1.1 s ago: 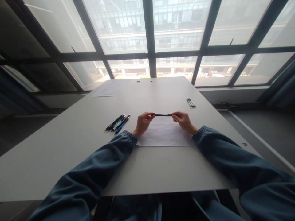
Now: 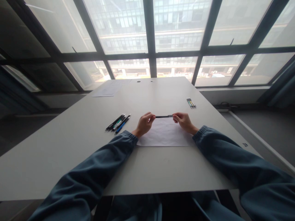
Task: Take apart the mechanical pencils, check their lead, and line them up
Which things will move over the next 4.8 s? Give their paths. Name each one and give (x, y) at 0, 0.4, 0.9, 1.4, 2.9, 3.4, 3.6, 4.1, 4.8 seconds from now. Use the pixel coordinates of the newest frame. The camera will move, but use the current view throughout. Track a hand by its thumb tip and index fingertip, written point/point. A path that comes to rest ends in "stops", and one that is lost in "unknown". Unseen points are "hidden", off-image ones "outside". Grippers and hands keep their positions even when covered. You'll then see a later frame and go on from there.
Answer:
left hand: (155, 117)/(155, 120) (155, 117)/(155, 120) (154, 115)/(153, 123) (156, 116)/(155, 112) (155, 116)/(156, 118) (158, 119)/(156, 117) (157, 118)/(156, 118) (156, 117)/(155, 121) (159, 118)/(157, 116)

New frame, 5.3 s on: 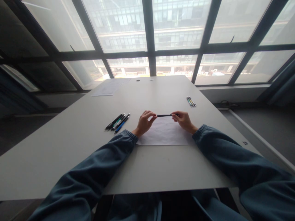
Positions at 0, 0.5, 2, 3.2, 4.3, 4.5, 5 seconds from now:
black pencil barrel: (166, 115) (165, 116) (166, 116) (172, 113) (168, 119) stops

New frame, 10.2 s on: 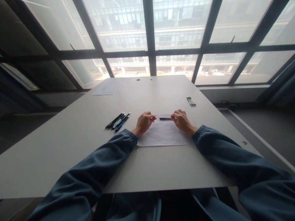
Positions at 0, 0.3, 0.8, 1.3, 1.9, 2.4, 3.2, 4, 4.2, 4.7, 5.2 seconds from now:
left hand: (156, 118)/(155, 119) (156, 118)/(156, 119) (157, 120)/(157, 121) (158, 121)/(158, 121) (159, 121)/(159, 122) (154, 115)/(155, 115) (156, 118)/(156, 117) (158, 119)/(158, 118) (159, 120)/(159, 119) (161, 122)/(162, 122) (161, 123)/(161, 124)
right hand: (171, 118)/(171, 120) (171, 118)/(171, 120) (171, 118)/(171, 121) (170, 120)/(170, 122) (169, 121)/(168, 123) (170, 118)/(169, 121) (170, 118)/(170, 120) (169, 119)/(169, 121) (169, 120)/(168, 121) (168, 122)/(168, 124) (168, 122)/(167, 125)

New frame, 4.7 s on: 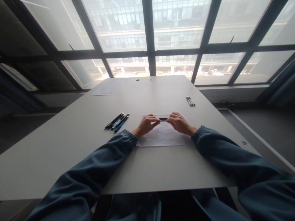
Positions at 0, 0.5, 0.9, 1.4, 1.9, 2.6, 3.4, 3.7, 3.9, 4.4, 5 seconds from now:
black pencil barrel: (166, 119) (166, 119) (166, 119) (166, 119) (168, 119) (169, 116) (173, 112) (172, 113) (171, 114) (167, 116) (167, 117)
thin inner lead tube: (164, 122) (163, 123) (163, 121) (163, 121) (163, 121) (162, 119) (154, 112) (155, 114) (156, 114) hidden hidden
left hand: (160, 122)/(162, 122) (161, 123)/(161, 124) (160, 122)/(160, 123) (160, 121)/(160, 124) (160, 121)/(160, 124) (159, 119)/(159, 121) (151, 113)/(152, 115) (152, 114)/(152, 116) (153, 115)/(153, 117) (156, 117)/(156, 119) (157, 118)/(157, 118)
right hand: (168, 122)/(167, 124) (167, 122)/(167, 125) (167, 123)/(166, 125) (173, 115)/(171, 115) (170, 119)/(170, 118) (172, 117)/(172, 118) (176, 113)/(175, 114) (176, 114)/(175, 114) (175, 115)/(173, 115) (171, 117)/(170, 118) (170, 117)/(170, 118)

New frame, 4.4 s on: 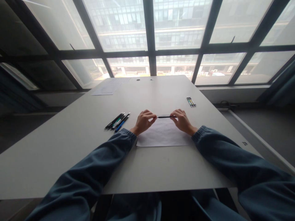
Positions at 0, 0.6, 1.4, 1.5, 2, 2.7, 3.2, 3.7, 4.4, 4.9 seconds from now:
left hand: (157, 118)/(157, 119) (158, 118)/(158, 118) (157, 117)/(158, 115) (157, 117)/(158, 115) (157, 118)/(157, 117) (158, 119)/(158, 118) (157, 119)/(158, 117) (150, 114)/(153, 112) (150, 119)/(149, 119) (153, 117)/(151, 120)

